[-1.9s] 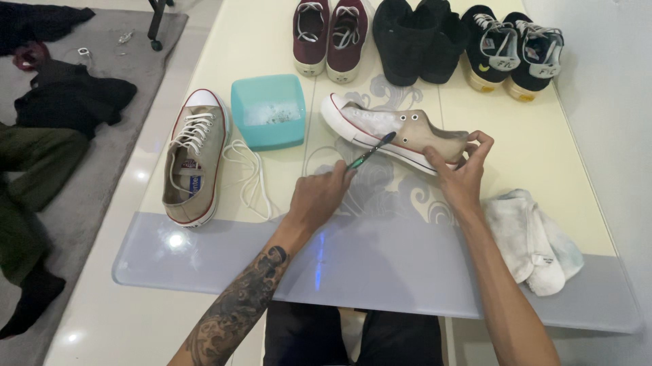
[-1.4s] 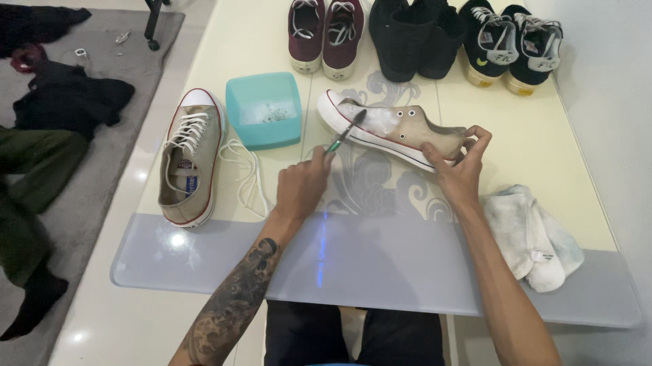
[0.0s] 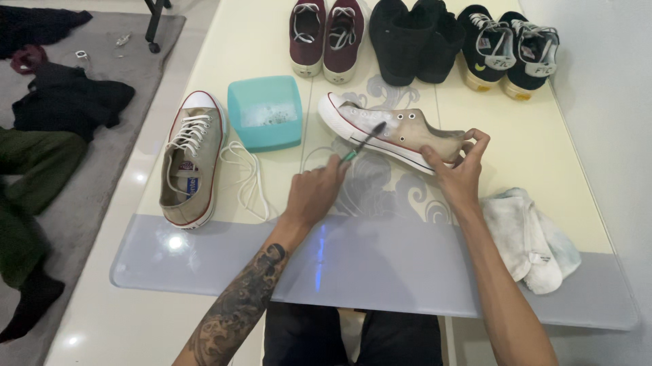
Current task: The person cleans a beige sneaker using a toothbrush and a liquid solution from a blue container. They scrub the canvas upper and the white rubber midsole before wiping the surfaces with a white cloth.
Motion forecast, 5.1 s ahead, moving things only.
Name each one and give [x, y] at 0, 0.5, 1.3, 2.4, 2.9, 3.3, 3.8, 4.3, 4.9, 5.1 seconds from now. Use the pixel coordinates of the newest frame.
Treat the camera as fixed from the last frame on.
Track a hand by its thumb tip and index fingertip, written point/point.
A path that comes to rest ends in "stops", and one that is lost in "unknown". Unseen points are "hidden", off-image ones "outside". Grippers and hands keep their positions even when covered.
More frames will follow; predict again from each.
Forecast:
green and black toothbrush: [359, 147] [336, 136] [337, 137] [336, 136] [350, 144] [356, 140] [347, 135] [356, 139] [357, 144] [343, 133]
left hand: [345, 167]/[333, 169] [332, 159]/[317, 159] [331, 160]/[317, 164] [329, 155]/[319, 150] [332, 156]/[327, 155] [338, 154]/[337, 145] [332, 150]/[332, 141] [337, 154]/[335, 146] [337, 155]/[333, 151] [330, 148]/[327, 140]

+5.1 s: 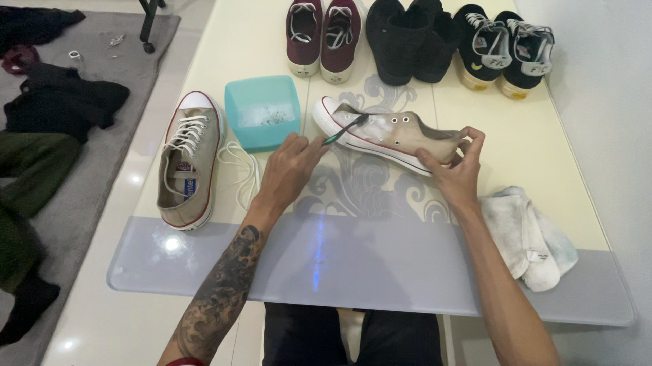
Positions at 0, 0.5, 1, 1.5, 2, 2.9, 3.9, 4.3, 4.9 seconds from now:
unlaced beige sneaker: [391, 138] [386, 144] [386, 144] [385, 143] [378, 149] stops
green and black toothbrush: [340, 133] [349, 145] [353, 147] [350, 141] [366, 144] [389, 150] [304, 145] [290, 144] [298, 141]
blue plastic container: [262, 113] [262, 113] [262, 113] [262, 113] [262, 113] [262, 113] [262, 113] [262, 114] [323, 74]
left hand: [328, 148]/[324, 140] [332, 160]/[332, 151] [333, 163]/[333, 155] [332, 160]/[333, 154] [349, 165]/[350, 152] [379, 190]/[378, 168] [319, 169]/[318, 175] [307, 163]/[307, 169] [314, 159]/[300, 184]
right hand: [418, 152]/[462, 132] [429, 149]/[457, 132] [428, 148]/[456, 131] [428, 148]/[455, 131] [416, 154]/[448, 125] [377, 166]/[375, 156] [325, 118]/[318, 118] [286, 105]/[294, 126] [359, 73]/[369, 89]

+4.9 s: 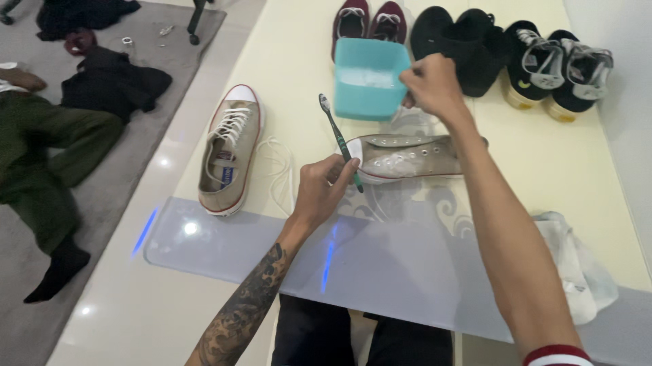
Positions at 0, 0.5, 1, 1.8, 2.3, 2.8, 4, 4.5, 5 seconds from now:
green and black toothbrush: [341, 142] [372, 148] [389, 160] [444, 177] [601, 175] [578, 171] [587, 176] [441, 163] [440, 162]
blue plastic container: [371, 79] [509, 106] [565, 161] [560, 165] stops
left hand: [356, 162]/[338, 184] [383, 170]/[367, 190] [397, 183]/[381, 200] [440, 207]/[437, 203] [386, 191]/[376, 129] [383, 191]/[372, 130] [386, 190]/[373, 134] [396, 186]/[370, 132] [394, 184]/[368, 132]
right hand: [407, 81]/[416, 98] [563, 118]/[548, 137] [624, 177]/[623, 194] [442, 187]/[433, 185] [614, 179]/[605, 180] [598, 175]/[585, 175] [598, 198]/[598, 185] [454, 174]/[450, 170] [453, 173]/[452, 165]

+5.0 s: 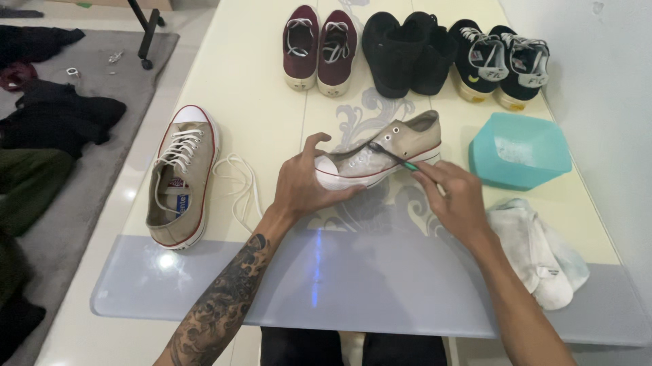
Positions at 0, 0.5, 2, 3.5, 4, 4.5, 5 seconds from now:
unlaced beige sneaker: [378, 154] [377, 156] [371, 175] stops
green and black toothbrush: [403, 163] [423, 156] [418, 180] [415, 177] [415, 178] [417, 178] [420, 176]
left hand: [360, 190]/[327, 140] [358, 198]/[328, 146] [363, 185]/[358, 175] [351, 209]/[369, 175] [344, 206]/[370, 170] stops
right hand: [418, 172]/[416, 164] [429, 171]/[428, 164] [427, 186]/[426, 181] [418, 188]/[414, 183] [420, 187]/[415, 184] stops

